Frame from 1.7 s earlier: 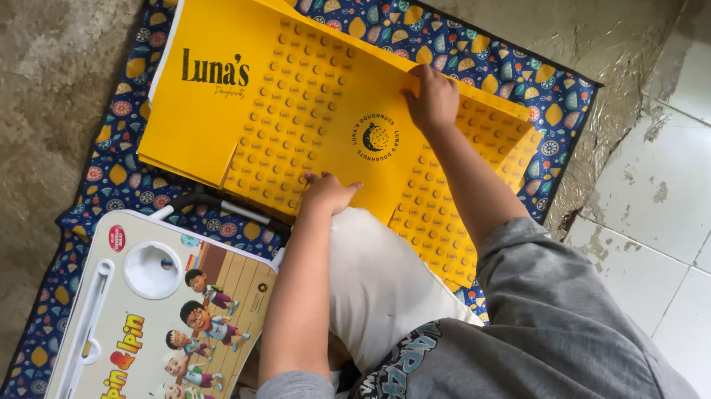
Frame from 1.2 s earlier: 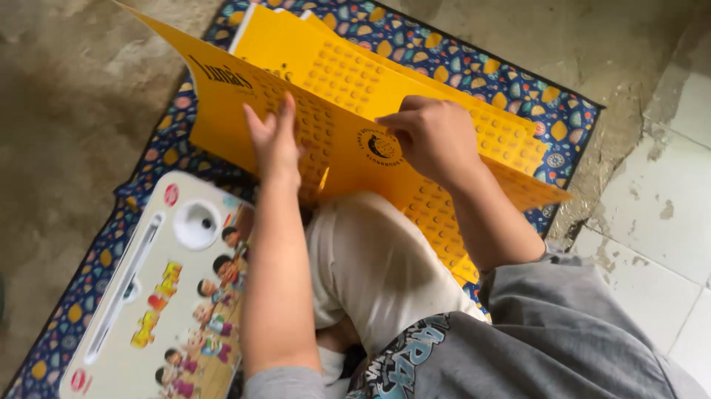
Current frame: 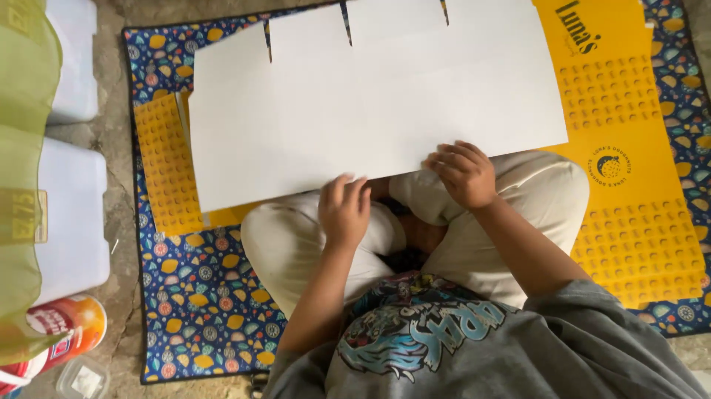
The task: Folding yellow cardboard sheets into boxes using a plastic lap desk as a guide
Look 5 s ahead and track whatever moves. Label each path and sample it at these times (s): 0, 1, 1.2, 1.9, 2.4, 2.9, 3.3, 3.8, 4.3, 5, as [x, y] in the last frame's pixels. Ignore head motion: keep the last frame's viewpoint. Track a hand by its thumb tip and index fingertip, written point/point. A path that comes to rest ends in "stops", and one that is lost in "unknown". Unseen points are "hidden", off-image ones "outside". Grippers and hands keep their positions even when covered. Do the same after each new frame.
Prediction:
yellow cardboard box sheet with white back: [372, 98] [350, 91] [339, 89] [308, 107] [304, 97] [303, 96] [304, 97] [308, 96] [340, 96] [430, 79]
left hand: [370, 187]/[365, 179] [361, 159]/[360, 162] [350, 158]/[348, 161] [402, 160]/[391, 161] [385, 133]/[379, 109] [374, 130]/[373, 106] [375, 127]/[376, 103] [375, 125]/[375, 99] [392, 152]/[379, 143] [404, 155]/[399, 159]
right hand: [434, 165]/[431, 166] [431, 145]/[433, 137] [431, 143]/[433, 116] [435, 146]/[440, 138] [423, 141]/[430, 84] [394, 151]/[409, 87] [490, 123]/[533, 50] [384, 146]/[405, 82] [452, 133]/[456, 125] [434, 152]/[437, 147]

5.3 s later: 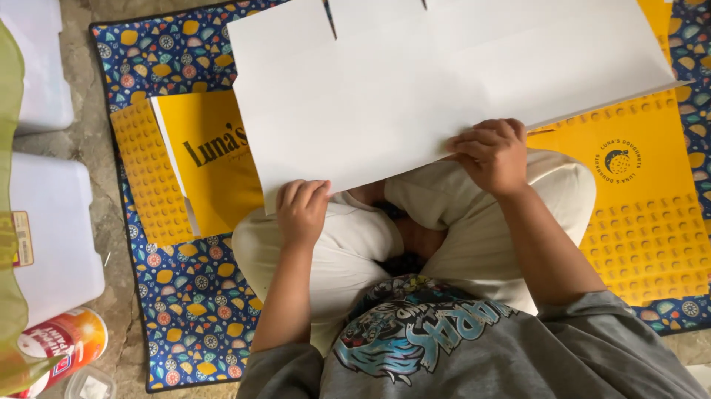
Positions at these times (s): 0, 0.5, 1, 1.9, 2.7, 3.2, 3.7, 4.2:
yellow cardboard box sheet with white back: [444, 72] [443, 66] [444, 57] [438, 61] [435, 61] [437, 60] [448, 62] [445, 62]
left hand: [330, 188]/[328, 185] [324, 182]/[318, 181] [317, 166]/[319, 155] [309, 142]/[284, 113] [305, 140]/[281, 113] [301, 137]/[281, 113] stops
right hand: [450, 153]/[454, 147] [427, 153]/[439, 151] [425, 139]/[431, 133] [419, 144]/[424, 114] [317, 179]/[337, 138] [423, 143]/[478, 109] [476, 132]/[540, 102] [336, 174]/[373, 130]

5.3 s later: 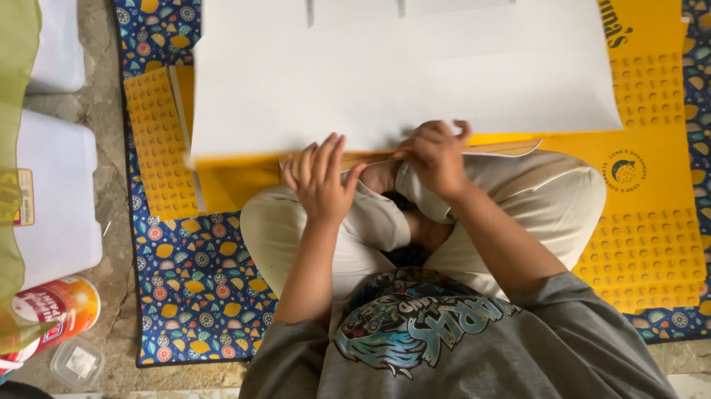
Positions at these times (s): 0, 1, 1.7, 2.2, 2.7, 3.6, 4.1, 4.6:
yellow cardboard box sheet with white back: [402, 64] [371, 75] [367, 77] [363, 90] [315, 89] [317, 82] [417, 84] [416, 70]
left hand: [364, 166]/[344, 139] [345, 142]/[326, 113] [344, 143]/[324, 115] [339, 143]/[321, 114] [408, 175]/[387, 131] [400, 184]/[385, 143] [429, 192]/[434, 186] [336, 168]/[350, 155]
right hand: [395, 154]/[402, 152] [407, 163]/[415, 133] [360, 191]/[364, 154] [459, 157]/[468, 123] [454, 156]/[463, 125] [489, 172]/[495, 155] [447, 242]/[455, 235] [540, 155]/[541, 124]

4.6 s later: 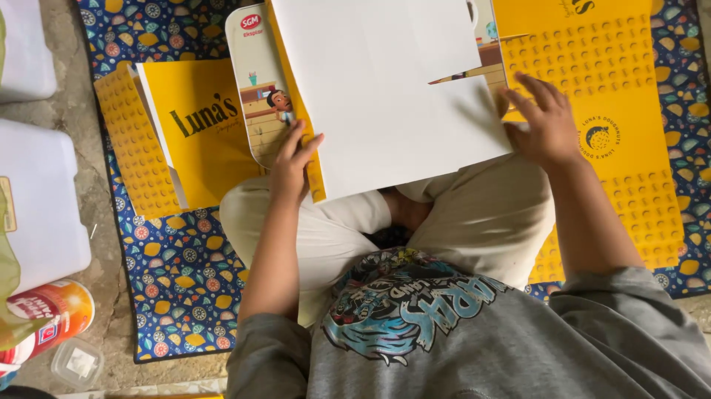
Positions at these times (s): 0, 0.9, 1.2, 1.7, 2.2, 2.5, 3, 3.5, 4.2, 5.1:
yellow cardboard box sheet with white back: [378, 44] [383, 9] [374, 4] outside [370, 1] outside outside outside stops
left hand: [309, 151]/[320, 137] [308, 110]/[297, 120] [307, 105]/[294, 83] [335, 91]/[305, 57] [339, 70]/[301, 47] [325, 70]/[292, 46] [315, 73]/[290, 46] [317, 72]/[288, 45] [321, 61]/[282, 41] [307, 67]/[288, 52]
right hand: [509, 122]/[505, 90] [482, 34]/[513, 14] [461, 35]/[476, 1] [362, 98]/[384, 33] [337, 117]/[363, 45] [342, 120]/[366, 46] [425, 102]/[448, 27] [332, 119]/[348, 53] [405, 106]/[439, 30] [403, 52]/[422, 8]

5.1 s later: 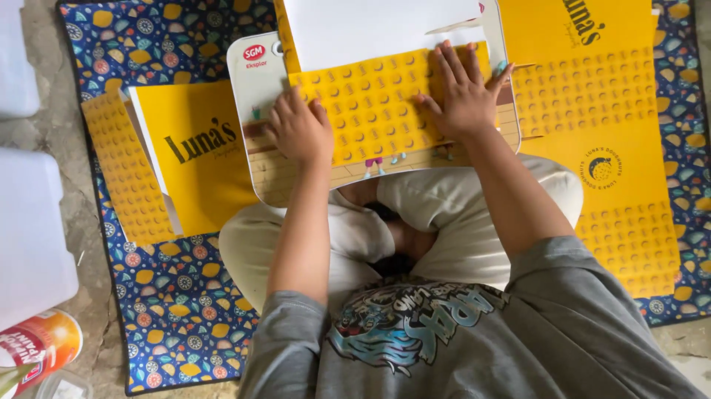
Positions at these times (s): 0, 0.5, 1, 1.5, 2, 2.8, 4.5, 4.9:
yellow cardboard box sheet with white back: [383, 42] [384, 42] [389, 40] [378, 145] [382, 147] [380, 144] [354, 141] [343, 146]
left hand: [314, 103]/[295, 88] [312, 92]/[295, 90] [302, 98]/[280, 65] [267, 95]/[273, 68] [311, 102]/[308, 64] [317, 96]/[307, 64] [392, 61]/[397, 42] [308, 14]/outside
right hand: [415, 95]/[435, 49] [420, 94]/[437, 51] [457, 107]/[476, 75] [410, 168]/[420, 127] [296, 123]/[313, 58] [454, 55]/[486, 18] [460, 96]/[441, 47] [383, 132]/[380, 86]

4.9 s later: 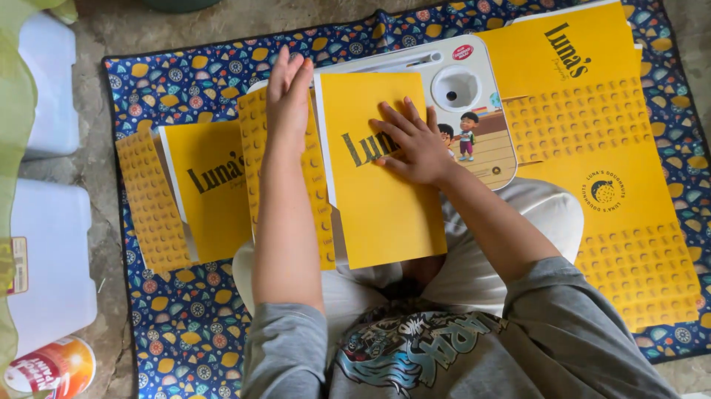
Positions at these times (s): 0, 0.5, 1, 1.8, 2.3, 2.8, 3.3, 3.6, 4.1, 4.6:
yellow cardboard box sheet with white back: [342, 172] [349, 176] [359, 178] [360, 176] [357, 176] [356, 176] [357, 168] [357, 165] [359, 168] [356, 161]
left hand: [307, 60]/[288, 49] [289, 87]/[291, 82] [292, 71]/[294, 79] [349, 92]/[346, 82] [382, 119]/[361, 84] [387, 116]/[360, 81] [387, 112]/[360, 79] stops
right hand: [378, 159]/[375, 118] [380, 167]/[373, 125] [392, 164]/[384, 125] [391, 84]/[398, 69] [384, 107]/[409, 66] [386, 104]/[426, 58] [418, 183]/[444, 134] [429, 201]/[457, 157] [406, 133]/[434, 95] [451, 216]/[484, 195]

